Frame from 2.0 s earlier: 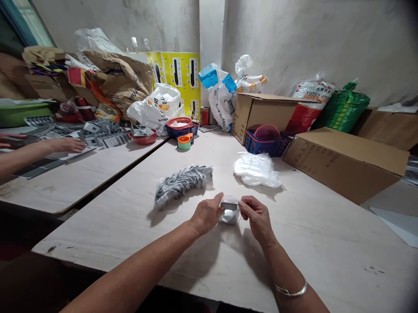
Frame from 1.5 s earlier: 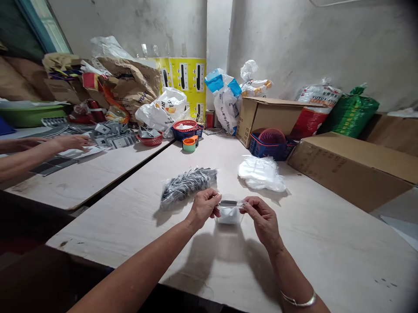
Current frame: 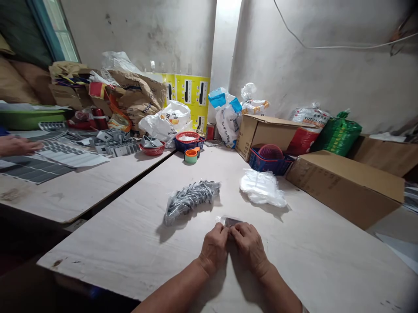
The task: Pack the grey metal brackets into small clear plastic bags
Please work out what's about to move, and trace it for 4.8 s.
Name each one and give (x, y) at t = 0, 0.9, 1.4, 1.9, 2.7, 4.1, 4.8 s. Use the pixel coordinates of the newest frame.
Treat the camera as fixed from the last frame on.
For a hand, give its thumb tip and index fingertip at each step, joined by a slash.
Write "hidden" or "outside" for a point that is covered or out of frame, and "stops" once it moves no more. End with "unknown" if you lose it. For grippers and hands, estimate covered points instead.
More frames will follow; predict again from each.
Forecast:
small clear bag with grey brackets: (231, 223) (229, 224) (230, 224) (225, 214) hidden hidden hidden
row of bagged grey brackets: (191, 197) (191, 197) (191, 197) (191, 197) (201, 195) (206, 202) (206, 203)
left hand: (226, 236)/(231, 238) (227, 229)/(228, 223) (219, 208)/(227, 204) (215, 208)/(219, 200) (206, 184)/(205, 183) (211, 193)/(212, 186) (213, 193)/(212, 178)
right hand: (234, 233)/(229, 230) (234, 227)/(229, 223) (234, 228)/(234, 225) (229, 216)/(229, 214) (218, 193)/(218, 189) (221, 207)/(219, 199) (218, 210)/(222, 194)

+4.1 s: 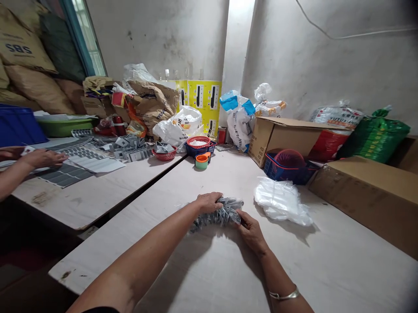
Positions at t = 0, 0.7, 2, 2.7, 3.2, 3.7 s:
row of bagged grey brackets: (216, 215) (217, 216) (206, 215) stops
left hand: (222, 205)/(223, 196) (225, 206)/(223, 188) (206, 308)/(204, 286) (206, 309)/(202, 288) stops
right hand: (234, 223)/(231, 212) (231, 226)/(235, 207) (226, 215)/(230, 203) (219, 223)/(213, 219) (216, 228)/(207, 223) (214, 231)/(201, 227)

